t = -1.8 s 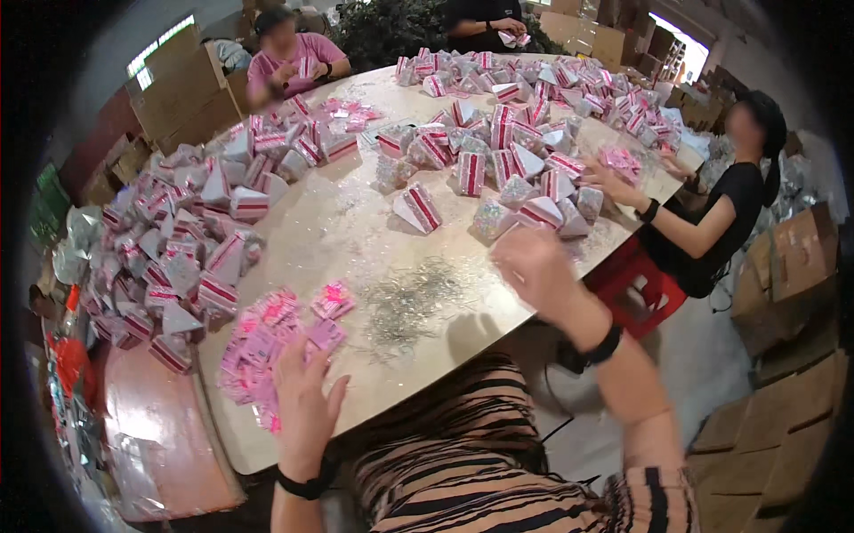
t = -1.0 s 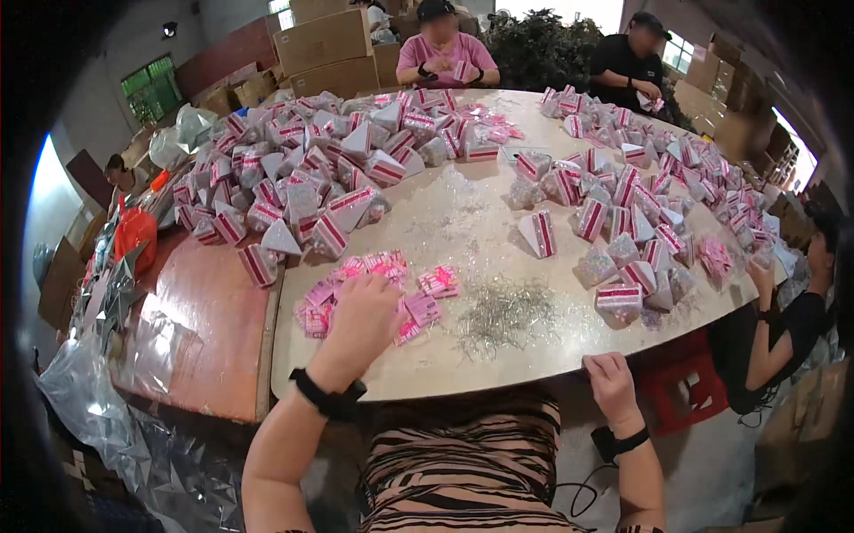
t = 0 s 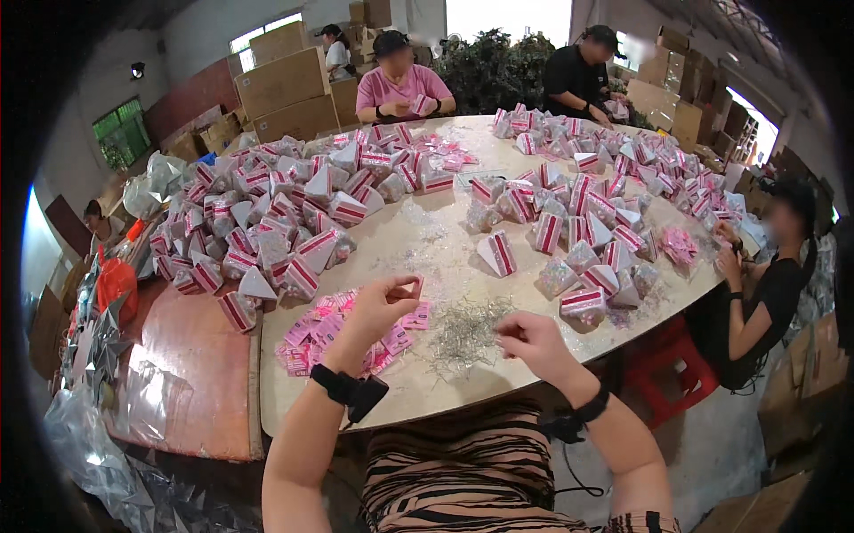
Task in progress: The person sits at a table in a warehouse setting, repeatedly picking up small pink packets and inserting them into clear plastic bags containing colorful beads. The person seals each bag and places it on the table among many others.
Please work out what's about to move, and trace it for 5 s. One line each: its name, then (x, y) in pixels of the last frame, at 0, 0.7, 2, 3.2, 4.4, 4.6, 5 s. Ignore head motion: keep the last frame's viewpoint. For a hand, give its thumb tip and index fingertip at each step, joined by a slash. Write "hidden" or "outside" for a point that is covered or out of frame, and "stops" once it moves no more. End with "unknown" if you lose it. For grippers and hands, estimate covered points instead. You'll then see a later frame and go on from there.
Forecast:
cake-slice ornament with pink stripe: (299, 280) (299, 280) (299, 280) (299, 280) (359, 271) (394, 306) (387, 315)
small pink tag: (406, 289) (437, 354) (458, 436) (467, 395) hidden hidden hidden
left hand: (417, 305)/(416, 281) (416, 333)/(413, 320) (426, 427)/(439, 405) (435, 417)/(435, 419) (350, 284)/(350, 277) (379, 318)/(381, 310) (378, 328)/(370, 323)
right hand: (502, 343)/(499, 328) (436, 337)/(428, 329) (447, 420)/(444, 421) (452, 428)/(448, 419) (450, 346)/(450, 339) (425, 327)/(427, 322) (417, 333)/(418, 330)

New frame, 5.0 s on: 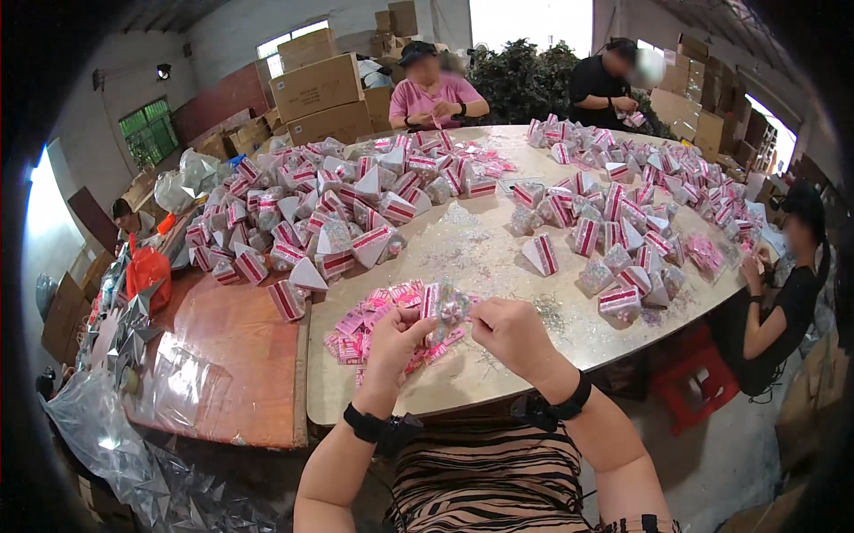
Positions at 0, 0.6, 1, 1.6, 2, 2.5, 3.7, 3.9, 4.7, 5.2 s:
cake-slice ornament with pink stripe: (444, 305) (436, 313) (436, 318) (437, 321) (436, 323) (442, 330) hidden hidden hidden hidden
left hand: (434, 318)/(425, 313) (439, 329)/(414, 321) (448, 334)/(417, 321) (448, 336)/(418, 320) (448, 337)/(417, 326) (452, 346)/(420, 330) (399, 358)/(392, 348) (409, 363)/(399, 347) (403, 373)/(392, 344) (420, 358)/(409, 340)
right hand: (476, 321)/(477, 318) (472, 329)/(482, 330) (474, 336)/(483, 334) (475, 334)/(484, 333) (480, 330)/(480, 332) (481, 338)/(478, 343) (674, 201)/(672, 195) (581, 337)/(584, 326) (567, 384)/(578, 352) (592, 367)/(592, 362)

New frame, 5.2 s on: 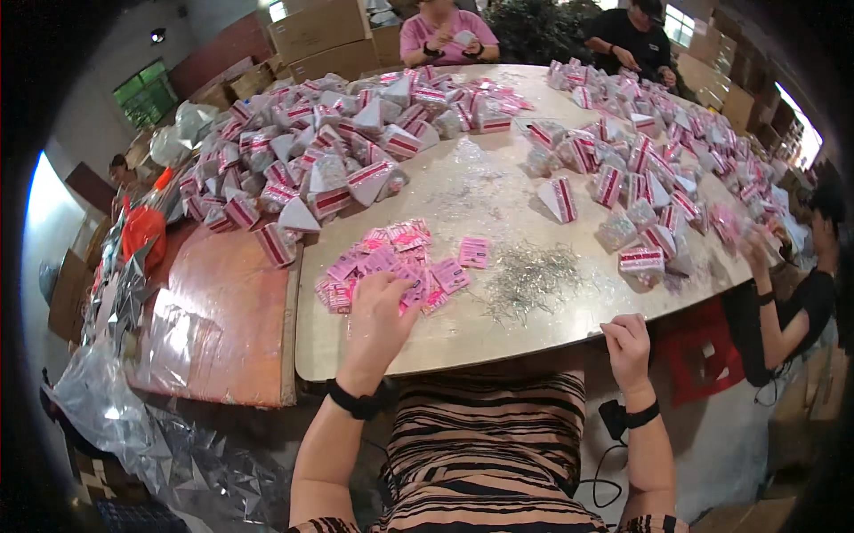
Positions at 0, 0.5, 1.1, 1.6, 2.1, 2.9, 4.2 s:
cake-slice ornament with pink stripe: (278, 244) (278, 244) (278, 244) (278, 244) (278, 244) (278, 244) (259, 243)
small pink tag: (408, 282) (411, 276) (413, 317) (410, 301) (426, 307) (395, 310) hidden
left hand: (419, 307)/(407, 286) (416, 282)/(411, 283) (415, 281)/(417, 274) (405, 250)/(406, 252) (409, 285)/(416, 265) (395, 306)/(397, 307) (260, 244)/(247, 233)
right hand: (606, 330)/(607, 325) (468, 293)/(466, 287) (436, 274)/(437, 271) (427, 248)/(419, 244) (427, 269)/(421, 270) (410, 312)/(401, 302) (413, 317)/(426, 307)

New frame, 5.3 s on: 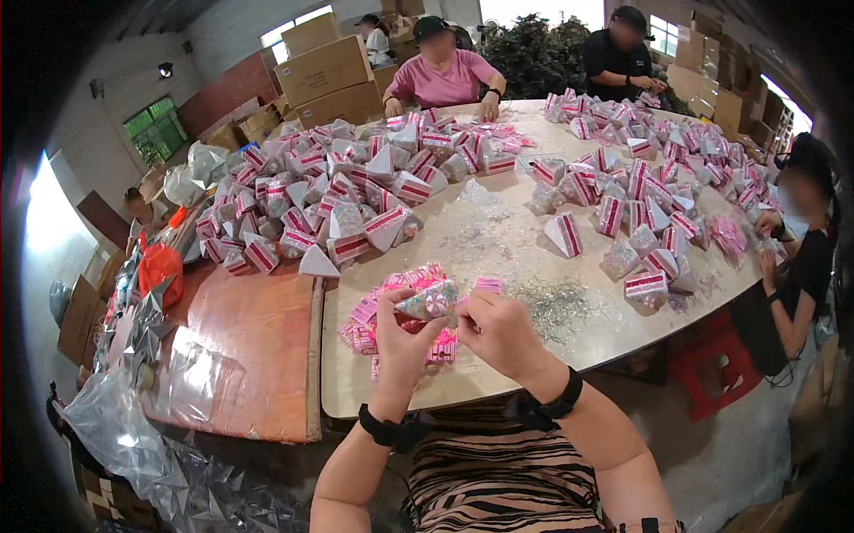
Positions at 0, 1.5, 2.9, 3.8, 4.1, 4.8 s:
left hand: (443, 320)/(412, 295) (437, 325)/(422, 294) (438, 353)/(430, 332) (448, 358)/(447, 327) (456, 337)/(460, 309) (482, 305)/(483, 268)
right hand: (462, 320)/(468, 318) (464, 330)/(470, 321) (697, 192)/(697, 186) (591, 340)/(606, 309) (612, 363)/(624, 334) (587, 324)/(590, 321)

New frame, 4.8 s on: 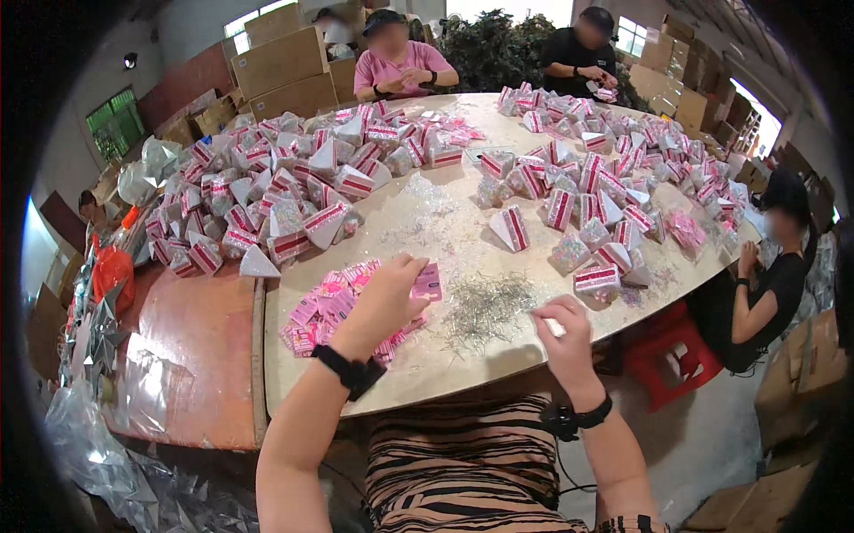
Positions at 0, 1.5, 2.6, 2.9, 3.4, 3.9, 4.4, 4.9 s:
cake-slice ornament with pink stripe: (258, 264) (258, 264) (258, 264) (258, 264) (267, 263) (316, 294) (348, 316) (356, 322)
small pink tag: (426, 280) (434, 359) hidden hidden hidden hidden hidden hidden
left hand: (425, 302)/(426, 264) (414, 325)/(411, 320) (405, 364)/(406, 368) (386, 338)/(379, 339) (271, 274)/(269, 253) (295, 293)/(318, 286) (327, 304)/(352, 300) (330, 304)/(355, 304)
right hand: (536, 320)/(539, 317) (437, 317)/(436, 317) (415, 366)/(420, 365) (424, 361)/(424, 360) (445, 360)/(447, 360) (417, 347)/(419, 341) (383, 346)/(387, 338) (387, 348)/(394, 343)

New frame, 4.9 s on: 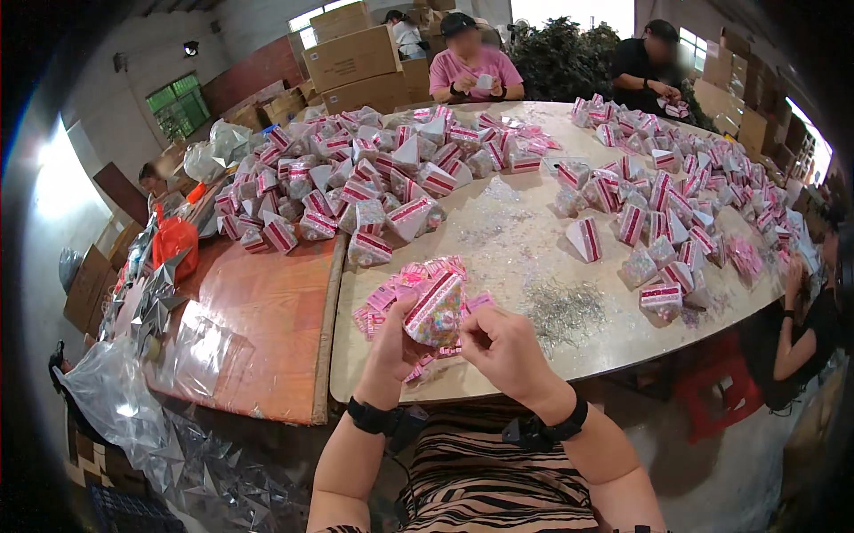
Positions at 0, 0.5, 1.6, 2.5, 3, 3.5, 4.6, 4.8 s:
small pink tag: (480, 304) (480, 304) (480, 304) (480, 304) (487, 311) (477, 295) (502, 302) (497, 332)
left hand: (409, 293)/(433, 296) (408, 298)/(429, 300) (440, 341)/(439, 324) (479, 360)/(476, 345) (482, 325)/(481, 305) (478, 311)/(479, 285) (489, 304)/(489, 295) (490, 308)/(488, 306)
right hand: (464, 339)/(472, 336) (464, 344)/(469, 342) (698, 224)/(696, 216) (599, 382)/(604, 359) (603, 385)/(599, 374) (544, 333)/(541, 329) (511, 315)/(514, 312) (515, 313)/(519, 309)

